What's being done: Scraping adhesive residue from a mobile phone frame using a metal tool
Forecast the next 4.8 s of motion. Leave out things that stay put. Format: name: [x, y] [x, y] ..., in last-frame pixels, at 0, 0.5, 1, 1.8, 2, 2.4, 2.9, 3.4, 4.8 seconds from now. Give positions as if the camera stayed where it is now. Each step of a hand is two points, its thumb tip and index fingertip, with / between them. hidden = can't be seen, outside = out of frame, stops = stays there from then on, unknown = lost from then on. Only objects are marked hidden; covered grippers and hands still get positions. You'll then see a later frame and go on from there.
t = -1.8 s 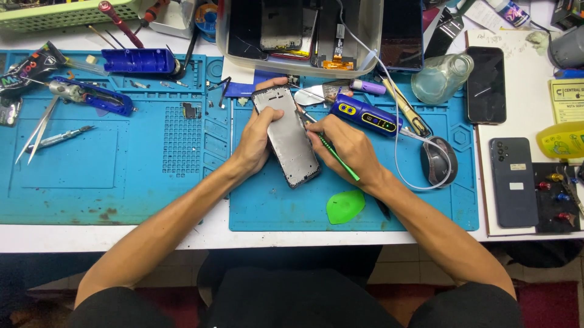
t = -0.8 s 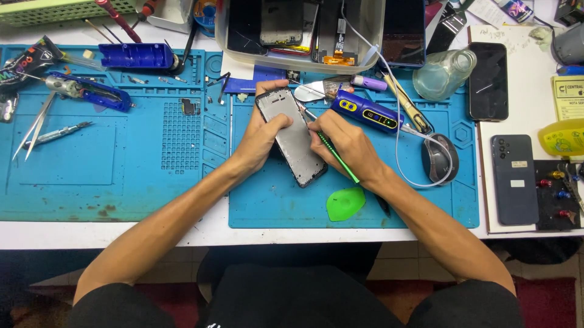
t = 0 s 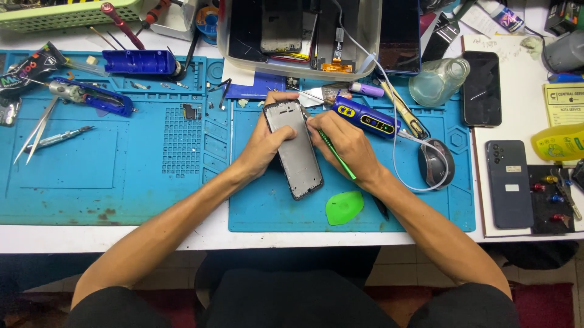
gray phone frame with black rim: [294, 150] [285, 138] [286, 141] [288, 141] [289, 141] [289, 141] [292, 144] [287, 140] [296, 153]
green-handled metal scraping tool: [328, 144] [325, 159] [324, 154] [324, 152] [324, 151] [325, 152] [323, 147] [330, 152] [325, 150]
left hand: [291, 132]/[296, 96] [286, 122]/[287, 82] [286, 123]/[285, 88] [287, 123]/[286, 89] [286, 122]/[286, 89] [288, 122]/[286, 87] [286, 126]/[287, 93] [287, 124]/[286, 89] [292, 135]/[296, 102]
right hand: [308, 127]/[309, 128] [302, 141]/[305, 136] [304, 137]/[305, 134] [305, 136]/[308, 134] [305, 135]/[308, 135] [305, 134]/[307, 134] [304, 129]/[306, 129] [311, 132]/[315, 132] [309, 132]/[310, 135]

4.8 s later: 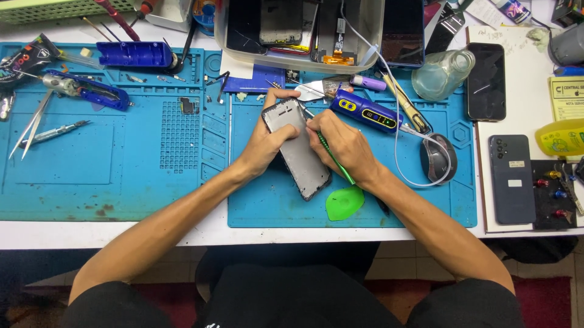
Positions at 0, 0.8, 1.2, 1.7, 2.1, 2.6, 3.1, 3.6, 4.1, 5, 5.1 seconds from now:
gray phone frame with black rim: [297, 149] [289, 140] [295, 156] [287, 141] [291, 146] [295, 156] [293, 155] stops
left hand: [292, 131]/[296, 96] [284, 121]/[287, 88] [293, 135]/[302, 104] [284, 118]/[286, 86] [284, 125]/[290, 94] [291, 133]/[302, 105] [289, 131]/[299, 102] stops

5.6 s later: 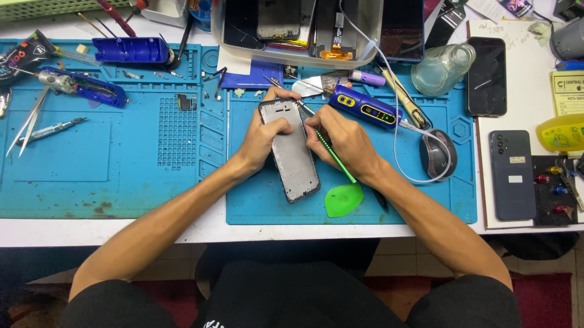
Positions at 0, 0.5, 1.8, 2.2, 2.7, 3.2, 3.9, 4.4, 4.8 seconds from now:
left hand: [287, 126]/[296, 97] [286, 126]/[296, 98] [289, 128]/[300, 97] [284, 121]/[292, 90] [290, 130]/[302, 99] [288, 124]/[298, 93] [289, 129]/[300, 99] [283, 123]/[291, 94] [280, 118]/[283, 89]

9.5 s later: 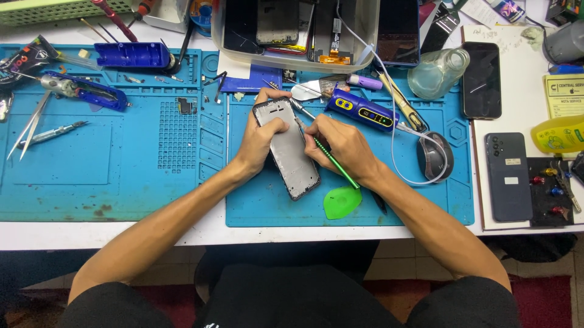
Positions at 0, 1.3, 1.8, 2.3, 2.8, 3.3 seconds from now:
left hand: [280, 124]/[287, 97] [281, 123]/[287, 95] [281, 122]/[287, 95] [282, 122]/[289, 96] [284, 122]/[293, 96] [287, 127]/[298, 104]

